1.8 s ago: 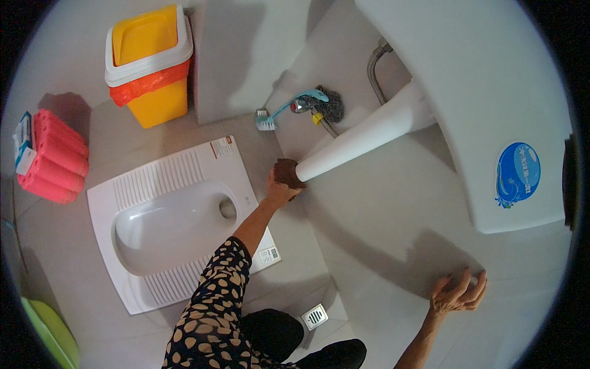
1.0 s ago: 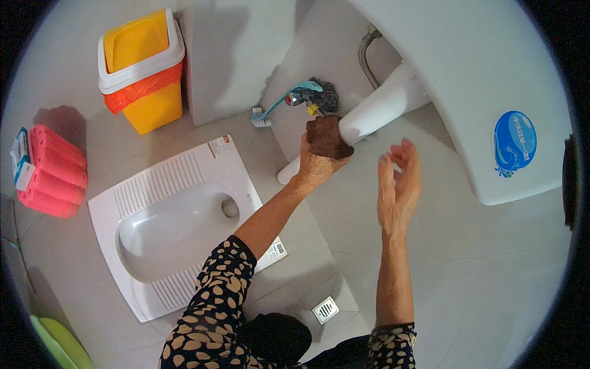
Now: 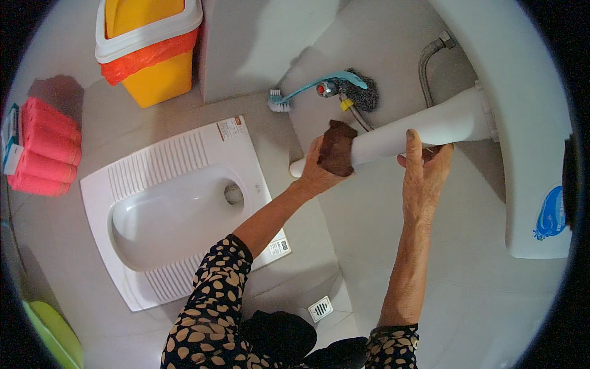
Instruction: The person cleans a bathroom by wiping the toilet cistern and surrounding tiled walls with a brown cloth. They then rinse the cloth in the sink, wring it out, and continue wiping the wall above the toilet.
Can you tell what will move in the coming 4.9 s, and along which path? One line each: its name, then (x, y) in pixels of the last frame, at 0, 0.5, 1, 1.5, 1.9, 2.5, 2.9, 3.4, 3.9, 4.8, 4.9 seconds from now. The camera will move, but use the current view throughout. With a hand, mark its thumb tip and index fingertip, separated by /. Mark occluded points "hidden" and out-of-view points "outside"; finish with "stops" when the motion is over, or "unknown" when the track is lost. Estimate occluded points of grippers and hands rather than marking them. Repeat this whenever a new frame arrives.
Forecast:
brown cloth: (337, 149) (297, 166) (333, 149) (367, 133) (343, 185) (464, 189) (435, 169) (454, 189) (375, 165) (349, 171) (343, 179)
left hand: (353, 176)/(342, 138) (312, 180)/(307, 158) (355, 169)/(351, 140) (385, 157)/(385, 129) (359, 195)/(358, 179) (384, 164)/(373, 123) (383, 150)/(391, 110) (382, 151)/(391, 111) (386, 150)/(394, 112) (385, 156)/(391, 115) (383, 156)/(388, 114)
right hand: (410, 134)/(427, 133) (406, 136)/(426, 136) (402, 134)/(425, 132) (405, 163)/(421, 139) (347, 218)/(374, 183) (449, 197)/(475, 184) (411, 181)/(423, 151) (437, 199)/(448, 174) (362, 187)/(359, 163) (330, 187)/(328, 170) (332, 203)/(330, 187)

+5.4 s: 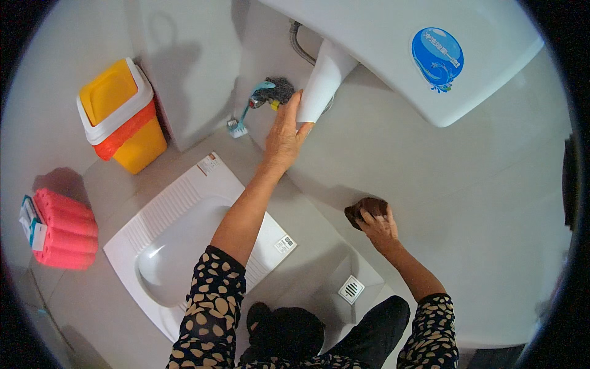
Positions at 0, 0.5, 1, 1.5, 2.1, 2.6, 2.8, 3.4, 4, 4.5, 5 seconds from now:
brown cloth: (366, 210) (320, 165) (395, 237) (466, 194) (466, 152) hidden (503, 60) hidden hidden (450, 107) (455, 116)
left hand: (311, 125)/(298, 93) (311, 127)/(297, 94) (299, 125)/(285, 93) (344, 216)/(345, 203) (409, 310)/(411, 300) (389, 298)/(384, 288) (376, 281)/(376, 262) (422, 156)/(456, 97) (471, 167)/(446, 76) (474, 172)/(436, 73) (455, 163)/(420, 73)
right hand: (365, 225)/(357, 213) (321, 181)/(313, 172) (394, 248)/(387, 239) (465, 199)/(469, 185) (463, 155)/(464, 137) unknown

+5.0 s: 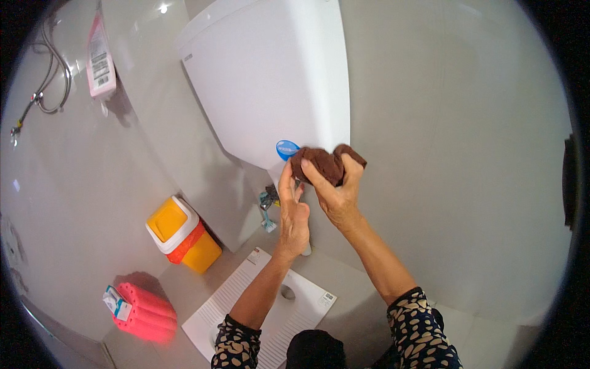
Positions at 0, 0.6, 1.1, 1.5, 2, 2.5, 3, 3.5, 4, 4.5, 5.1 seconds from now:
brown cloth: (324, 165) (350, 120) (336, 89) outside (380, 9) outside (504, 21) (550, 150) hidden (528, 319) hidden
left hand: (296, 201)/(287, 163) (308, 231)/(313, 222) (384, 295)/(383, 291) (397, 328)/(394, 325) (393, 346)/(389, 341) (400, 345)/(395, 340) (412, 364)/(409, 351) (414, 367)/(411, 355) (462, 364)/(454, 360) (525, 308)/(517, 308) unknown
right hand: (312, 174)/(306, 163) (348, 136)/(360, 112) (330, 110)/(343, 72) (311, 0)/outside (382, 27)/(356, 1) outside (503, 34)/(484, 7) (548, 169)/(546, 140) unknown

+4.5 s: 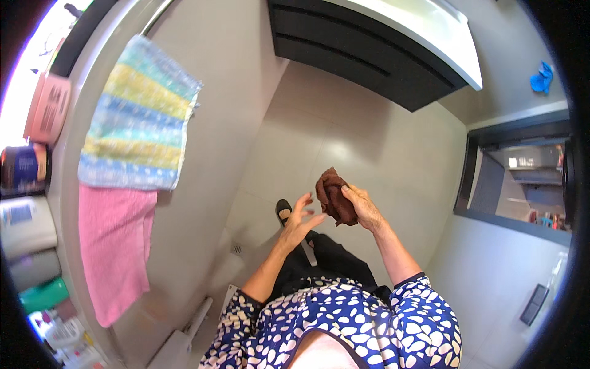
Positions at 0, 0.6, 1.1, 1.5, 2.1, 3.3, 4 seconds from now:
brown cloth: (336, 196) (394, 144) (437, 48) outside (384, 11) outside (368, 14)
left hand: (317, 210)/(312, 199) (394, 118)/(399, 114) (433, 47)/(430, 45) outside outside/(352, 4) outside (359, 12)/(353, 10)
right hand: (344, 187)/(334, 186) (417, 142)/(401, 139) (458, 50)/(458, 49) outside outside outside (381, 24)/(382, 21)

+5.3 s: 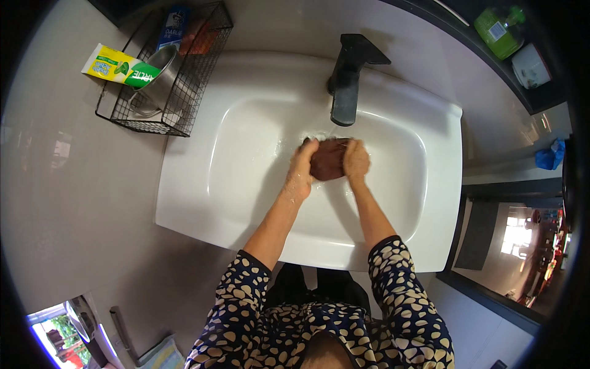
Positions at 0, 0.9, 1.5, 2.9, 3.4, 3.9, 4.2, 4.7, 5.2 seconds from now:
brown cloth: (328, 159) (303, 147) (312, 156) (302, 185) (280, 175) (276, 170) (303, 173) (297, 159) (297, 154)
left hand: (309, 141)/(313, 145) (307, 152)/(314, 150) (271, 146)/(275, 158) (279, 164)/(278, 164) (257, 161)/(256, 165) (257, 157)/(256, 160) (300, 160)/(302, 155) (284, 148)/(305, 159) (284, 160)/(293, 161)
right hand: (349, 142)/(352, 147) (299, 141)/(305, 149) (358, 146)/(369, 141) (340, 163)/(343, 161) (326, 175)/(324, 166) (327, 180)/(323, 165) (312, 174)/(304, 164) (301, 165)/(303, 154) (280, 166)/(286, 167)

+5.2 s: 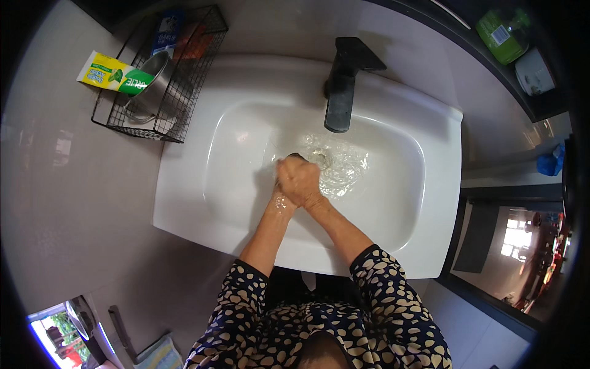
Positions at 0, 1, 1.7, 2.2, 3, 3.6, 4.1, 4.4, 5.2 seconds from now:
brown cloth: (295, 158) (311, 176) (303, 187) (310, 183) (335, 194) (306, 175) (280, 177) stops
left hand: (282, 163)/(292, 164) (295, 156)/(309, 158) (286, 176)/(290, 173) (282, 168)/(301, 163) (349, 206)/(351, 201) (319, 192)/(314, 187) (298, 189)/(290, 189) stops
right hand: (277, 169)/(284, 170) (317, 148)/(322, 151) (370, 106)/(385, 78) (346, 174)/(338, 162) (334, 185)/(334, 181) (326, 162)/(325, 156) (324, 167)/(325, 157) (323, 167)/(324, 159) (329, 168)/(331, 158)

